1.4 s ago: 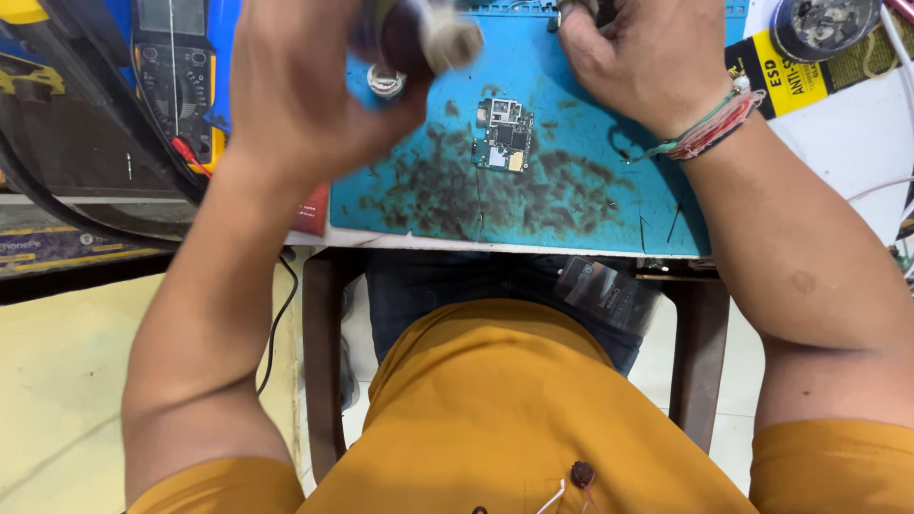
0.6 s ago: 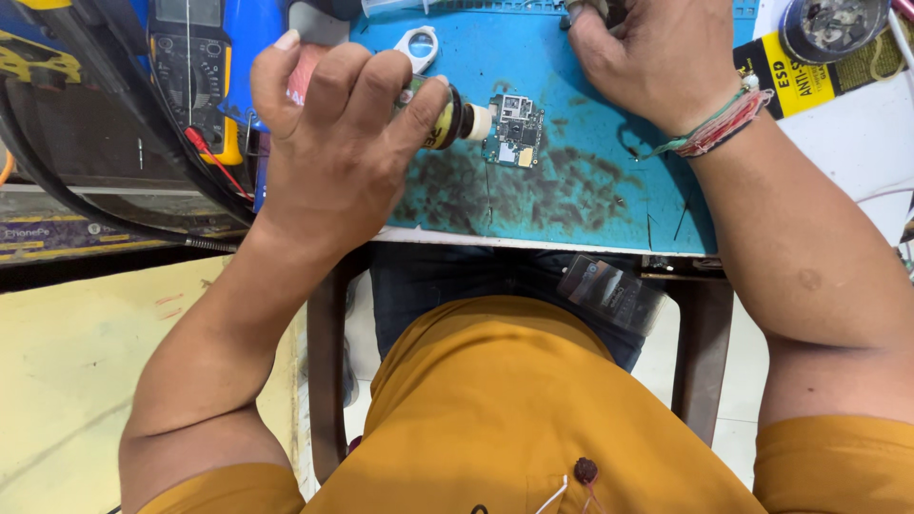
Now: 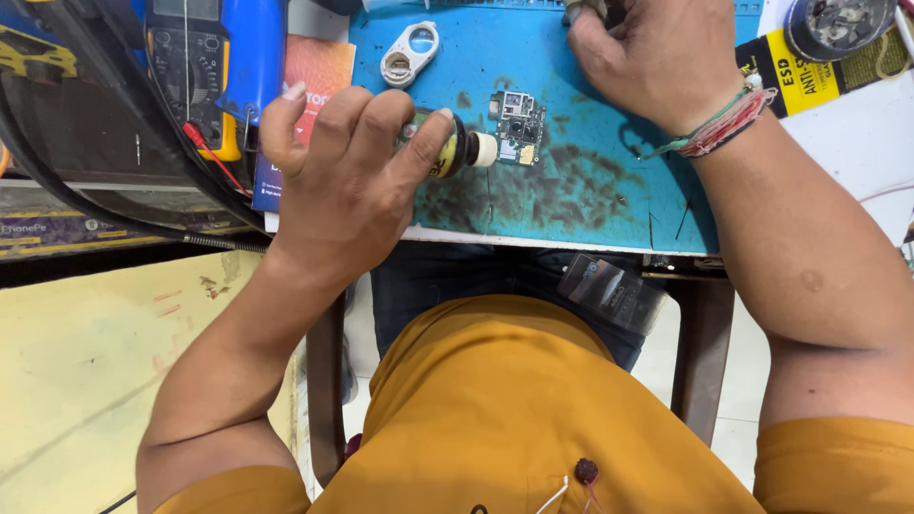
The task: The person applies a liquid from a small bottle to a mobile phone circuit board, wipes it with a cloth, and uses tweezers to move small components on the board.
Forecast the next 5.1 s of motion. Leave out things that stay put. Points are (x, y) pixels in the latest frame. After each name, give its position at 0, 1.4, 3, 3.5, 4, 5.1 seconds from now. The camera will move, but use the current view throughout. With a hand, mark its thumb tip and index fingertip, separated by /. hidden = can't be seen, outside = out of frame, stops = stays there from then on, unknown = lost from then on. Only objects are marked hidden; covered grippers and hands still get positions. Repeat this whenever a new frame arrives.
small dark bottle with white cap: (433, 141) (427, 103) (442, 58) hidden hidden hidden
stained cream cleaning cloth: (588, 9) (588, 16) (609, 12) (575, 11) (568, 35) (509, 123)
left hand: (392, 145)/(433, 121) (380, 122)/(424, 85) (414, 83)/(442, 34) unknown
right hand: (596, 15)/(599, 24) (592, 23)/(591, 26) (608, 16)/(608, 30) (595, 33)/(583, 15) (568, 32)/(556, 33) (530, 133)/(521, 113)

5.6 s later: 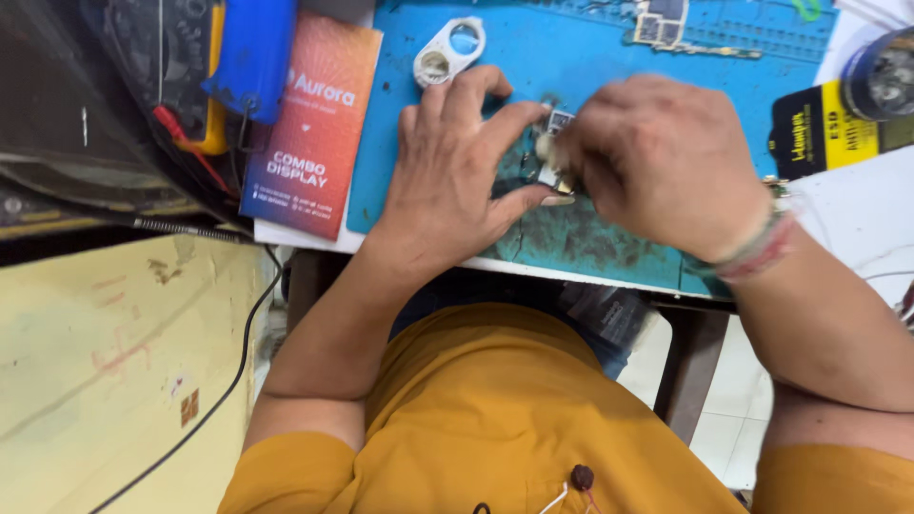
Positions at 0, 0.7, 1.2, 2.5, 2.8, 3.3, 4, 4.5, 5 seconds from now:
small phone circuit board: (550, 154) (555, 150) (560, 151) (565, 143) (558, 147) (560, 150) (559, 146) (561, 139) (572, 133)
stained cream cleaning cloth: (551, 147) (561, 144) (565, 118) (570, 86) (562, 103) (565, 113) (568, 153) (577, 149) (585, 121)
left hand: (551, 197)/(542, 105) (554, 195)/(543, 107) (555, 186)/(542, 107) (546, 187)/(536, 105) (550, 189)/(542, 111) (551, 189)/(546, 111) (552, 188)/(554, 105) (554, 182)/(551, 109) (560, 176)/(556, 84)
right hand: (576, 165)/(571, 154) (593, 154)/(583, 149) (572, 125)/(582, 123) (600, 101)/(600, 76) (583, 131)/(560, 113) (587, 128)/(576, 112) (590, 149)/(596, 143) (600, 147)/(597, 142) (616, 119)/(617, 112)

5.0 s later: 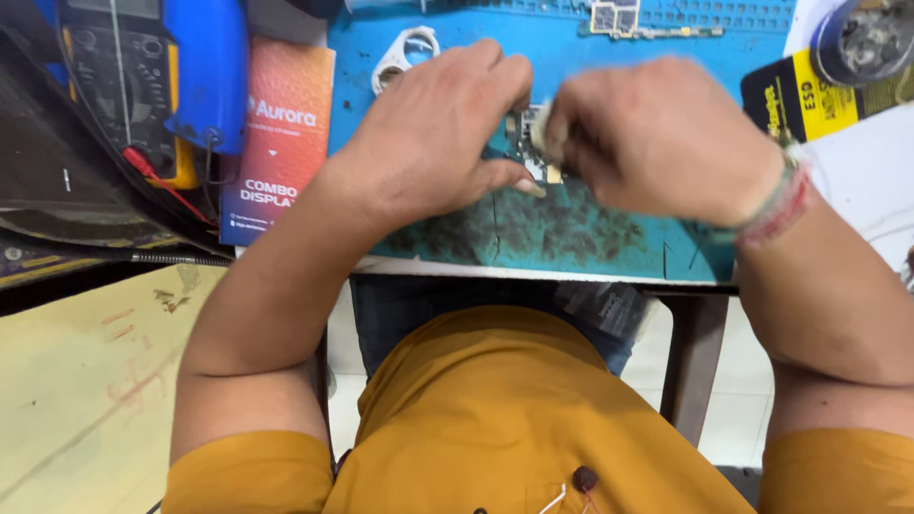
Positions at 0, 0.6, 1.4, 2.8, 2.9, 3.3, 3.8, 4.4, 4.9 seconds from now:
stained cream cleaning cloth: (547, 131) (575, 93) (553, 146) (568, 123) (566, 117) (547, 131) (544, 175) (537, 138) (539, 186)
left hand: (527, 186)/(512, 99) (530, 186)/(518, 111) (526, 191)/(511, 115) (523, 191)/(510, 113) (520, 191)/(510, 116) (524, 192)/(510, 115) (521, 189)/(510, 119) (498, 213)/(518, 121) (500, 216)/(512, 123)
right hand: (577, 127)/(576, 120) (604, 126)/(592, 111) (575, 148)/(574, 139) (588, 160)/(576, 144) (594, 157)/(574, 147) (575, 162)/(564, 158) (562, 194)/(560, 189) (548, 186)/(549, 175) (540, 192)/(545, 187)

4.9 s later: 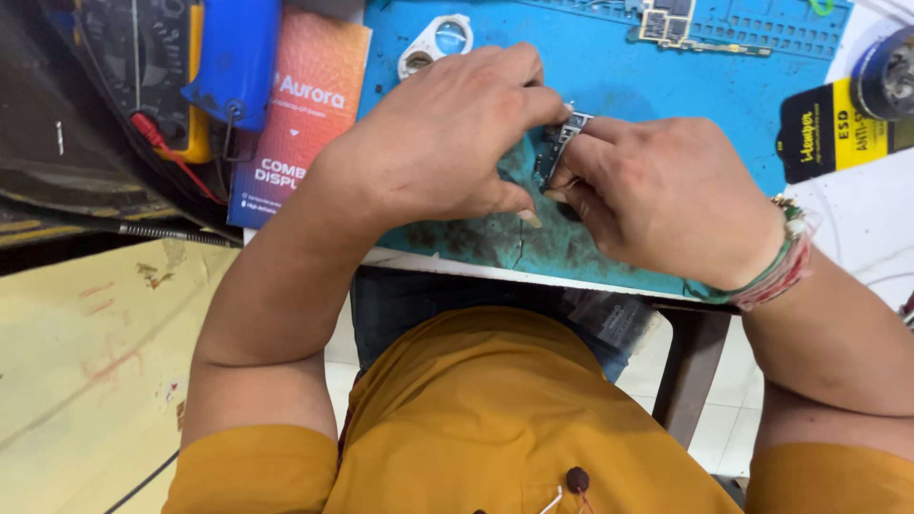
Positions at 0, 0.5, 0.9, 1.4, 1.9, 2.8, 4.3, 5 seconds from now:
stained cream cleaning cloth: (568, 183) (573, 142) (562, 147) (565, 148) (586, 174) (625, 137) (607, 172) (581, 164)
left hand: (526, 211)/(548, 116) (532, 216)/(544, 124) (530, 215)/(540, 120) (527, 215)/(546, 118) (528, 217)/(546, 122) (562, 177)/(561, 109) (562, 173)/(572, 105) (556, 174)/(564, 98)
right hand: (569, 190)/(575, 185) (574, 173)/(573, 155) (582, 200)/(552, 187) (577, 199)/(553, 193) (595, 208)/(585, 198) (621, 130)/(623, 116) (616, 137)/(613, 127) (598, 148)/(595, 144)

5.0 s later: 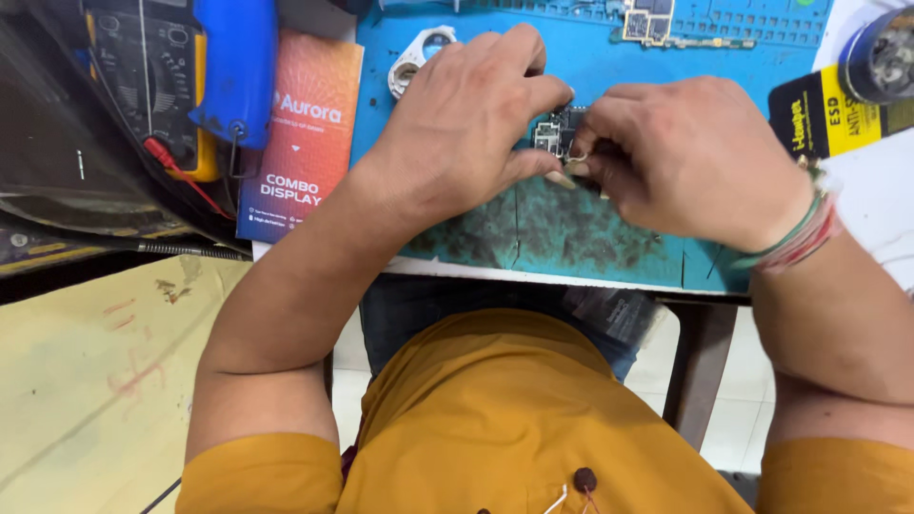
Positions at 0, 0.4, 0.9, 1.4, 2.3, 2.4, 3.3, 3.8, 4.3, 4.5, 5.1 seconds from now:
small phone circuit board: (563, 136) (567, 136) (557, 154) (567, 137) (571, 138) (561, 136) (571, 140) (564, 147) (567, 138) (569, 140) (575, 128)
stained cream cleaning cloth: (581, 167) (582, 108) (565, 119) (578, 110) (593, 102) (584, 130) (591, 99) (594, 134) (600, 133) (601, 120) (689, 22)
left hand: (557, 177)/(562, 103) (553, 177)/(534, 102) (556, 177)/(551, 67) (563, 167)/(551, 57) (553, 171)/(547, 110) (554, 168)/(550, 107) (554, 177)/(545, 121) (546, 172)/(539, 114) (551, 175)/(537, 118) (551, 169)/(540, 111) (548, 169)/(550, 99)
right hand: (597, 151)/(594, 147) (584, 104)/(583, 108) (576, 130)/(572, 121) (596, 100)/(601, 91) (595, 118)/(609, 105) (600, 131)/(614, 116) (596, 117)/(607, 106) (604, 143)/(603, 136) (608, 135)/(611, 118) (609, 129)/(607, 112) (776, 14)/(751, 24)

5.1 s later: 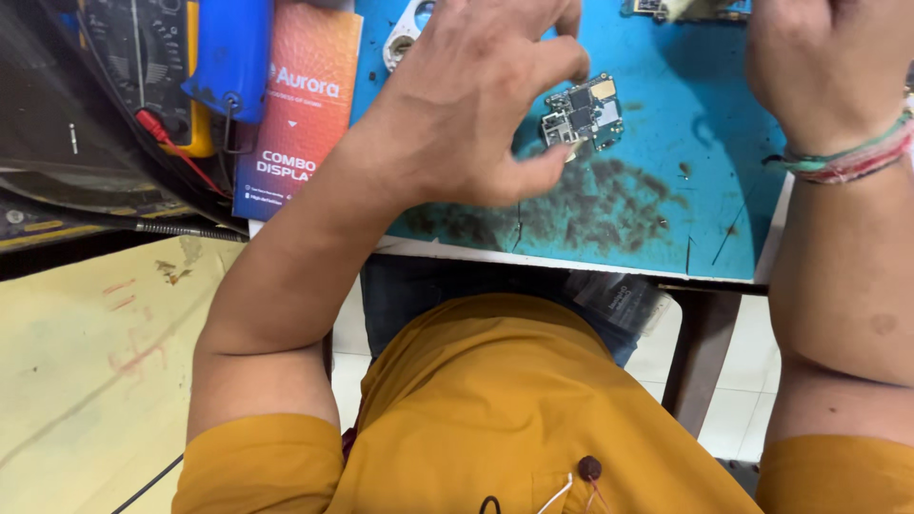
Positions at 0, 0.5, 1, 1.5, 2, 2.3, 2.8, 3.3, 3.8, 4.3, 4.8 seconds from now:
small phone circuit board: (583, 117) (579, 124) (600, 116) (600, 116) (589, 111) (594, 106) (587, 114) (591, 110) (578, 118) (576, 115) (551, 108)
stained cream cleaning cloth: (700, 7) (620, 65) (649, 54) (665, 49) (625, 159) (625, 167) (620, 151) (612, 183) (616, 175) (634, 145) (563, 125)
left hand: (555, 159)/(558, 86) (558, 177)/(586, 67) (566, 175)/(592, 62) (599, 164)/(595, 50) (575, 166)/(567, 77) (581, 153)/(584, 81) (579, 156)/(583, 89) (573, 155)/(581, 82) (554, 174)/(556, 94) (544, 168)/(541, 85) (543, 166)/(537, 84)
right hand: outside/(763, 10) (640, 75)/(641, 66) (704, 11)/(691, 5) (736, 26)/(729, 13) (624, 136)/(622, 115) (633, 145)/(637, 126) (623, 125)/(636, 113) (617, 157)/(628, 137) (620, 145)/(632, 123) (629, 115)/(644, 94) (571, 143)/(571, 117)

